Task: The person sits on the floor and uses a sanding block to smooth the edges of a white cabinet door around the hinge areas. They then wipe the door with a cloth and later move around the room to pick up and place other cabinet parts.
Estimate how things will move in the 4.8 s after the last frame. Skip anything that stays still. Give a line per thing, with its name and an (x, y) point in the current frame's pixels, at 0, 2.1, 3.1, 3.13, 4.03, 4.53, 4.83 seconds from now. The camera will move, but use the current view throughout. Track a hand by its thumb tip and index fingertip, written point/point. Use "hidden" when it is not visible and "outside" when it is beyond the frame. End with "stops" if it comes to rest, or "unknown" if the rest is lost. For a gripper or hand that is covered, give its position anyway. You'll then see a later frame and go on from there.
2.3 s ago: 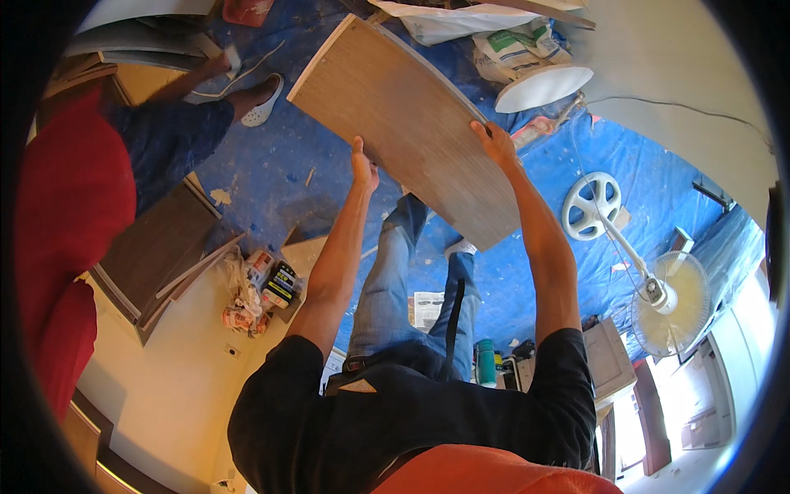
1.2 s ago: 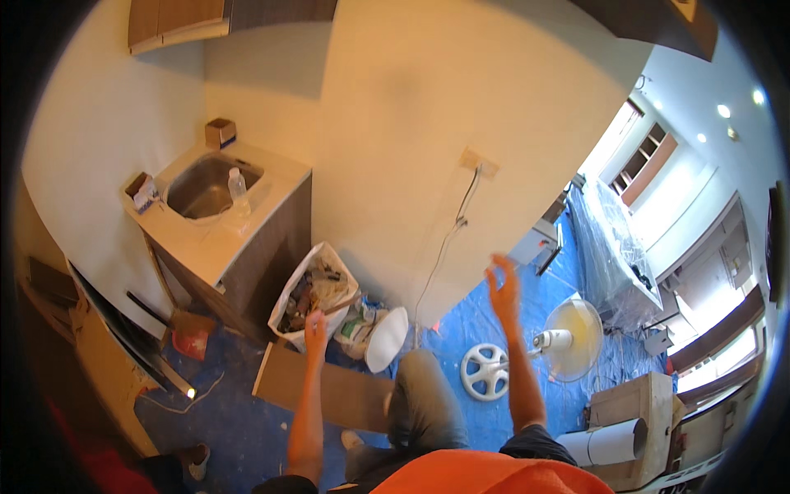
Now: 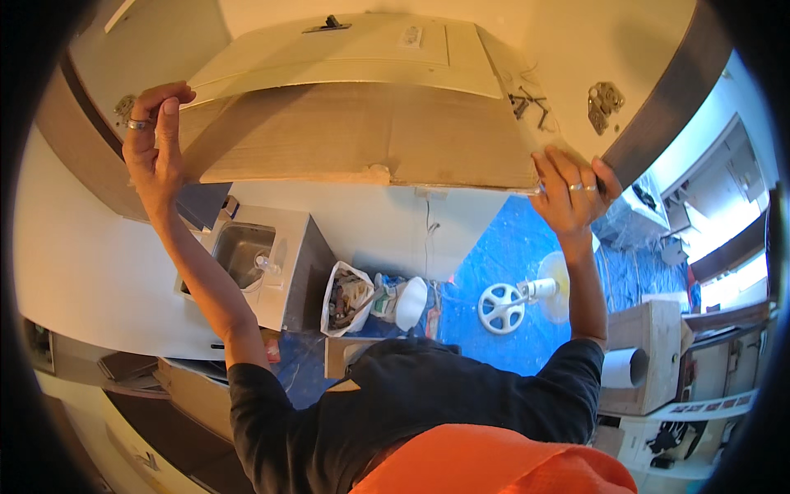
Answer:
brown cardboard box: hidden hidden (156, 300) (160, 301) (271, 283) (310, 247) (294, 236)
cream metal electrical panel cover: (352, 56) (130, 210) (130, 210) (130, 210) hidden hidden hidden
left hand: (171, 99)/(182, 89) (56, 268)/(66, 209) (168, 359)/(149, 342) (173, 357)/(154, 341) (301, 311)/(274, 307) (330, 313)/(317, 315) (319, 368)/(313, 373)
right hand: (536, 168)/(535, 160) (101, 174)/(43, 194) (199, 270)/(173, 276) (221, 271)/(189, 276) (336, 290)/(334, 296) (360, 247)/(368, 252) (333, 231)/(341, 234)

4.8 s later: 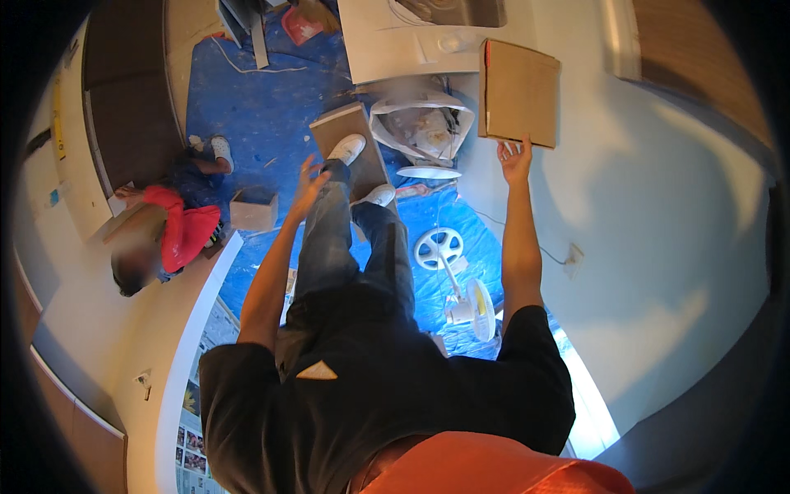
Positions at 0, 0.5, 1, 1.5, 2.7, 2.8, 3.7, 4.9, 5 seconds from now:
brown cardboard box: (520, 93) (518, 55) stops
cream metal electrical panel cover: hidden hidden hidden hidden (726, 416) (719, 420) hidden (613, 485) (641, 474)
left hand: (327, 173)/(313, 155) (299, 208)/(284, 196) (311, 191)/(300, 176) (360, 148)/(355, 126) (518, 452)/(539, 457) outside unknown
right hand: (527, 135)/(518, 132) (531, 94)/(522, 93) (529, 105)/(527, 107) (424, 247)/(436, 236) (648, 461)/(667, 461) (653, 468)/(670, 466) (663, 488)/(669, 488) (536, 460)/(541, 476) (533, 475)/(538, 480)

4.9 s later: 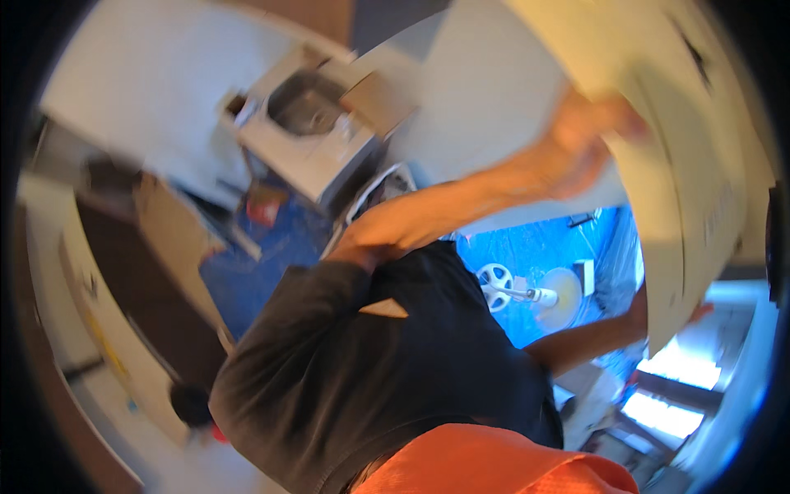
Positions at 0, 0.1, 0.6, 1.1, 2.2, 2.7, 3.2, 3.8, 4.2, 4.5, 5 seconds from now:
cream metal electrical panel cover: (667, 136) (661, 102) (553, 63) (409, 188) (381, 285) (394, 260) (392, 236) (400, 239) (435, 229) (450, 246) (459, 280)
left hand: (621, 130)/(644, 128) (625, 159)/(639, 131) (504, 263)/(526, 253) (376, 340)/(387, 300) (380, 320)/(381, 304) (381, 280)/(390, 267) (343, 250)/(358, 236) (350, 195)/(364, 191) (392, 199)/(403, 195) (422, 205)/(428, 209) (447, 234)/(451, 233)
right hand: (673, 279)/(694, 284) (684, 289)/(698, 292) (664, 264)/(667, 253) (605, 221)/(604, 198) (462, 259)/(452, 262) (467, 243)/(455, 248) (427, 237)/(410, 235) (437, 252)/(416, 242) (467, 255)/(452, 241) (470, 282)/(457, 268) (462, 316)/(455, 301)

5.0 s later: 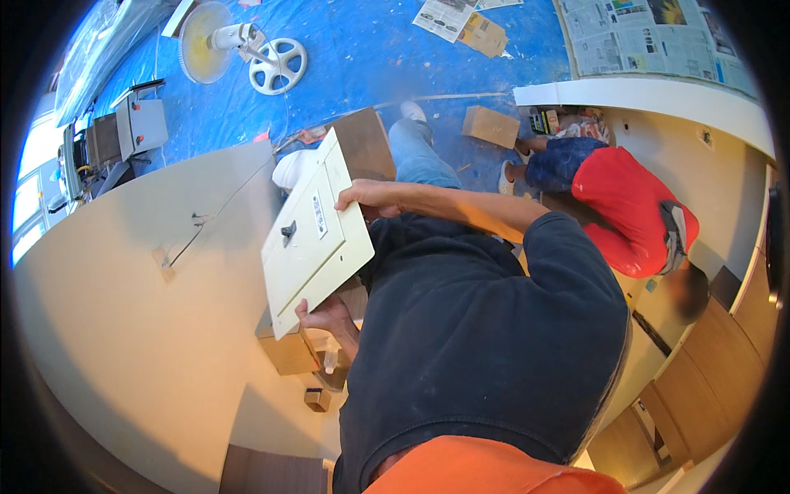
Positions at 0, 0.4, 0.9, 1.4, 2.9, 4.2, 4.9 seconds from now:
cream metal electrical panel cover: (311, 235) (353, 118) (455, 51) outside outside outside outside
left hand: (301, 301)/(293, 276) (334, 168)/(328, 150) (425, 62)/(426, 55) (427, 3)/(433, 2) outside outside outside
right hand: (336, 207)/(330, 209) (401, 99)/(386, 100) (509, 66)/(496, 63) (501, 3)/(494, 3) outside outside outside

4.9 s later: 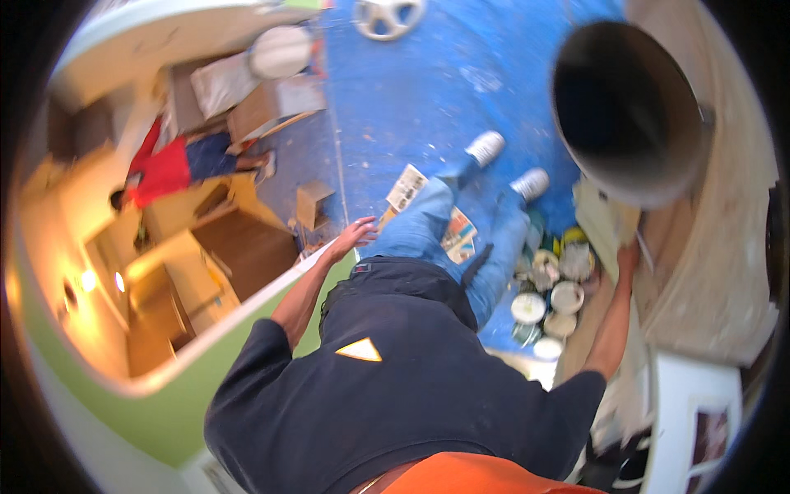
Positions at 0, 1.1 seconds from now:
left hand: (371, 226)/(374, 218) (327, 203)/(331, 193)
right hand: (622, 246)/(633, 233) (440, 143)/(439, 132)

